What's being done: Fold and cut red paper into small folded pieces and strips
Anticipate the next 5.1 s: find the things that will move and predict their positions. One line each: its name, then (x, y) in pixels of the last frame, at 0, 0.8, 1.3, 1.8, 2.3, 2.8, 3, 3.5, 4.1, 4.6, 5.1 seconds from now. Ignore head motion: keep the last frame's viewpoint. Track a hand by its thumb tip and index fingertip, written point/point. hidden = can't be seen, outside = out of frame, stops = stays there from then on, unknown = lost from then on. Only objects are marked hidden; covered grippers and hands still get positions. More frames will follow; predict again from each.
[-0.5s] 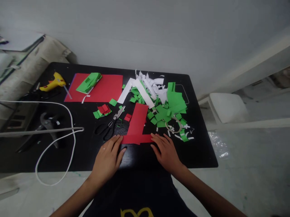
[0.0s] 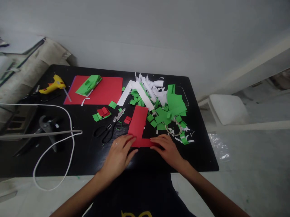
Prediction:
narrow red paper strip: (138, 143) (137, 143) (137, 145) (139, 145) (139, 144) (140, 146) (141, 147) (141, 143) (140, 145) (139, 154) (141, 156)
left hand: (136, 148)/(136, 138) (144, 144)/(144, 144) (142, 144)/(143, 145) (142, 149)/(140, 149) (142, 149)/(144, 147) (141, 146)/(143, 147) (140, 145)/(142, 144) (138, 142)/(143, 137) (136, 142)/(143, 137) (141, 139)/(140, 141) (141, 138)/(141, 141)
right hand: (151, 146)/(149, 141) (152, 142)/(150, 144) (152, 143)/(150, 143) (149, 146)/(146, 141) (148, 146)/(147, 141) (148, 141)/(148, 141) (148, 140)/(149, 136) (149, 133)/(150, 129) (146, 130)/(149, 127) (142, 130)/(144, 127) (145, 128)/(145, 125)

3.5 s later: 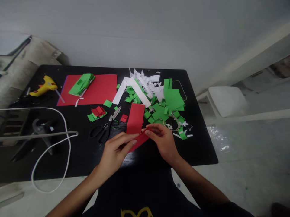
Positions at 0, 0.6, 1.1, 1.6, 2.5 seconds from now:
narrow red paper strip: (137, 142) (136, 143) (135, 153) (137, 155) (137, 155)
right hand: (145, 131)/(146, 126) (142, 128)/(145, 125) (137, 128)/(140, 124) (139, 126)/(140, 123) (138, 126)/(140, 121)

